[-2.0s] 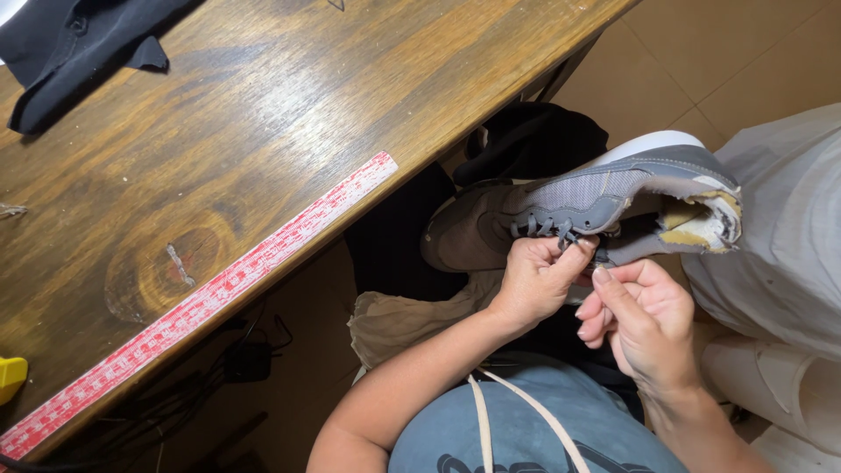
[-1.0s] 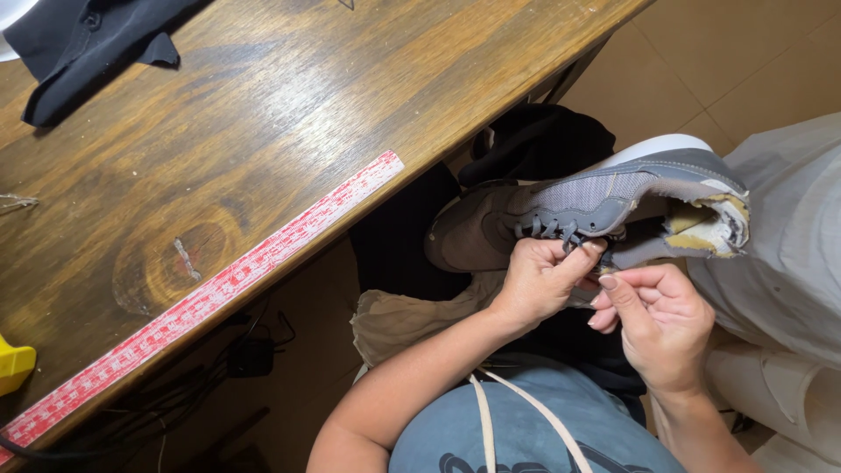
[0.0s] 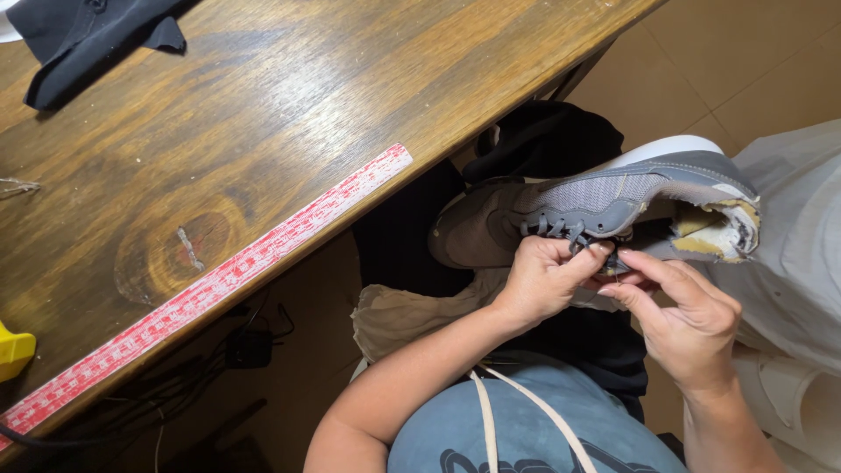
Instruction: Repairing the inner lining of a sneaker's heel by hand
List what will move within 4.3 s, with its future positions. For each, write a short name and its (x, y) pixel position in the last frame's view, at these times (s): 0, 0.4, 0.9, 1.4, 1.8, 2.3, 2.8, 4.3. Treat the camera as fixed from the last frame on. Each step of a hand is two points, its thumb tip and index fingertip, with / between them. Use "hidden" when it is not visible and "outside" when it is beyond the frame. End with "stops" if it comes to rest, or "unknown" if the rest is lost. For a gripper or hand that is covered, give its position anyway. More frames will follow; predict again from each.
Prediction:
sewing needle with thread: (616, 279) (612, 277) (617, 282) (616, 279) (618, 282) (615, 275) (617, 278) (606, 243)
left hand: (604, 246)/(593, 283) (607, 246)/(590, 283) (607, 246)/(593, 283) (607, 245)/(596, 279) (608, 244)/(609, 275) (607, 245)/(595, 280) (606, 245)/(603, 274) (607, 253)/(591, 289)
right hand: (606, 285)/(626, 255) (605, 287)/(616, 285) (614, 289)/(615, 300) (616, 285)/(615, 297) (619, 292)/(620, 300) (621, 282)/(620, 287) (623, 287)/(620, 297) (622, 245)/(628, 249)

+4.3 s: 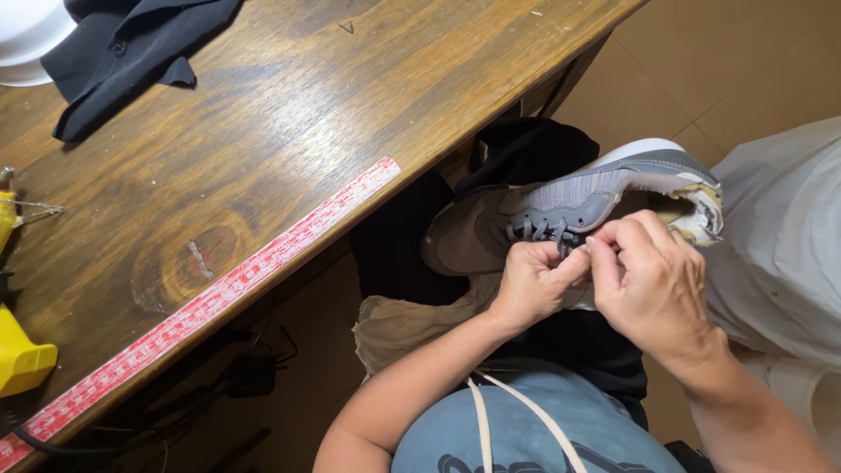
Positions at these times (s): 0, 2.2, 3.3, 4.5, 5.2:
sewing needle with thread: (586, 240) hidden (596, 281) stops
left hand: (589, 251)/(577, 286) (587, 250)/(590, 274) (585, 252)/(591, 278) (586, 259)/(591, 278) (587, 261)/(584, 283)
right hand: (601, 242)/(606, 245) (650, 314)/(637, 306) (609, 286)/(606, 280) (611, 272)/(613, 277) (606, 285)/(626, 279)

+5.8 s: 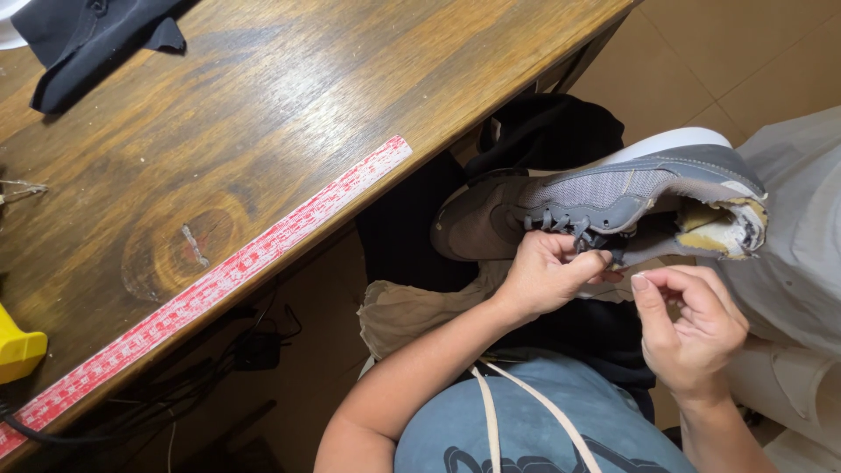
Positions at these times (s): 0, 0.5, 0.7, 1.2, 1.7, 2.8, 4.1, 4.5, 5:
gray sneaker with torn heel lining: (606, 198) (606, 195) (607, 196) (605, 191) (599, 188) (598, 183) (607, 184) (604, 183) (600, 179)
sewing needle with thread: (627, 273) (619, 267) (619, 265) (620, 258) (625, 245) (625, 231) (622, 223) (621, 229) (623, 216)
left hand: (611, 255)/(600, 277) (611, 253)/(612, 271) (613, 254)/(602, 278) (611, 251)/(600, 275) (626, 236)/(599, 270) (620, 225)/(606, 258) (625, 233)/(606, 266) (619, 231)/(603, 263) (625, 222)/(602, 259)
right hand: (641, 274)/(646, 278) (632, 262)/(641, 266) (636, 272)/(652, 251) (630, 272)/(625, 242) (630, 262)/(628, 238) (634, 251)/(625, 210) (631, 224)/(652, 237) (626, 231)/(641, 237) (639, 219)/(641, 214)

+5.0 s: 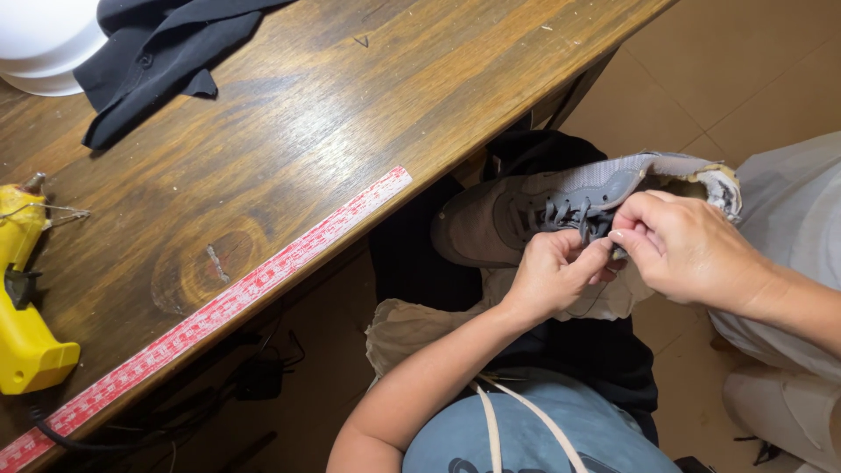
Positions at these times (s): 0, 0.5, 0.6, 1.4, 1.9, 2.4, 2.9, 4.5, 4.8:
gray sneaker with torn heel lining: (587, 202) (591, 206) (591, 206) (594, 210) (597, 200) (597, 196) (598, 198) (632, 198) (589, 203)
sewing needle with thread: (611, 236) (617, 246) (612, 244) (620, 237) (625, 232) (627, 218) (625, 242) hidden hidden
left hand: (611, 241)/(592, 276) (612, 247)/(601, 272) (612, 248)/(597, 274) (626, 213)/(637, 211) (616, 222)/(617, 226) (606, 230)/(621, 233) (603, 236)/(623, 238) (628, 242)/(648, 219) (458, 75)/(445, 82)
right hand: (625, 239)/(627, 234) (626, 245)/(632, 255) (623, 243)/(631, 255) (627, 247)/(655, 258) (636, 238)/(646, 243) (634, 221)/(643, 229) (635, 243)/(639, 247) (713, 214)/(693, 227) (660, 219)/(664, 227)

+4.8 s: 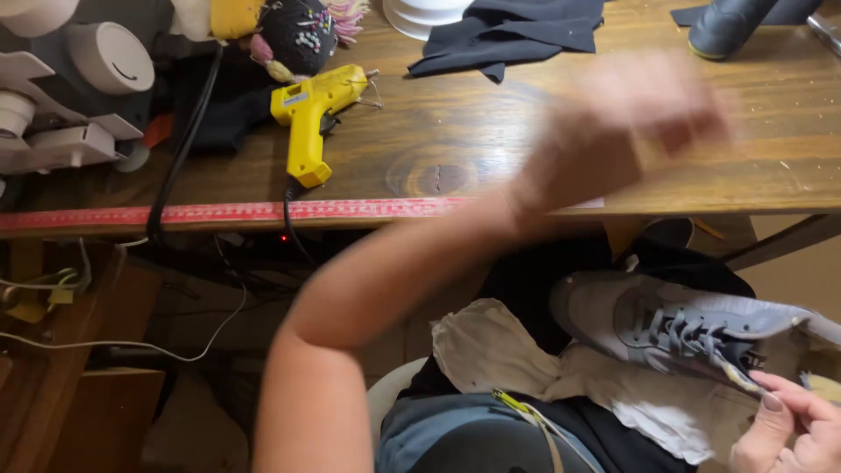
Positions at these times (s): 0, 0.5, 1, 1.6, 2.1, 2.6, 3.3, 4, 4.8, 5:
sewing needle with thread: hidden hidden hidden hidden hidden (711, 436) (711, 388) (711, 409) (696, 417) (687, 416)
white desk lamp: (426, 13) hidden hidden (447, 49) stops
black fabric piece: (506, 35) (506, 35) (519, 68) (531, 97) stops
right hand: (780, 386)/(780, 398) (765, 396)/(758, 403) (755, 395)/(757, 393) outside outside (767, 468)/(738, 454) (724, 400)/(723, 398) (750, 434)/(729, 414) (715, 424)/(710, 419) (711, 422)/(706, 419)

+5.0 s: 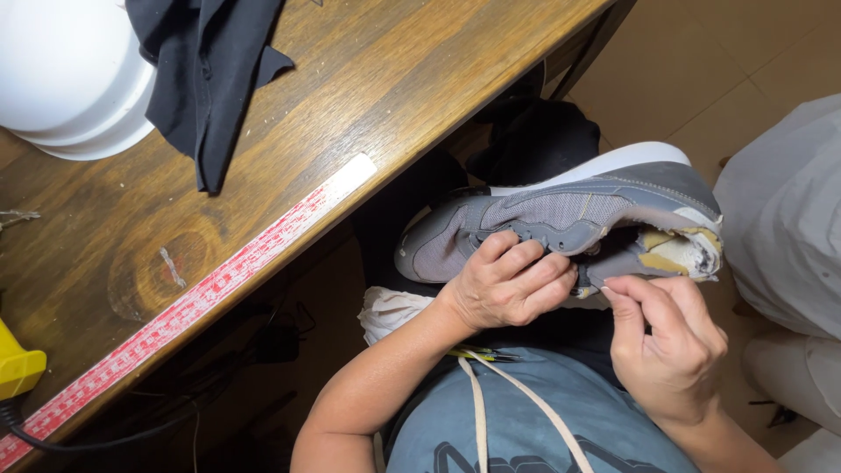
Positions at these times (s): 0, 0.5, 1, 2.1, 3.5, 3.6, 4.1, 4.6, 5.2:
gray sneaker with torn heel lining: (565, 219) (569, 215) (568, 213) (568, 212) (566, 206) (567, 206) (572, 205) (567, 190) (577, 183)
sewing needle with thread: (598, 288) (602, 287) (601, 285) (603, 283) (594, 254) (595, 253) (591, 249) (608, 217) (611, 213)
left hand: (568, 274)/(570, 272) (564, 278)/(572, 269) (566, 275)/(570, 269) (566, 272)/(574, 265) (564, 260)/(576, 260) (564, 257)/(578, 261) (581, 262)/(585, 267) (600, 249)/(601, 253) (599, 228)/(599, 234)
right hand: (619, 281)/(614, 282) (610, 284)/(619, 279) (608, 282)/(612, 278) (612, 284)/(612, 285) (611, 268)/(631, 263) (607, 271)/(633, 263) (599, 246)/(629, 265) (621, 212)/(640, 245) (615, 212)/(623, 236)

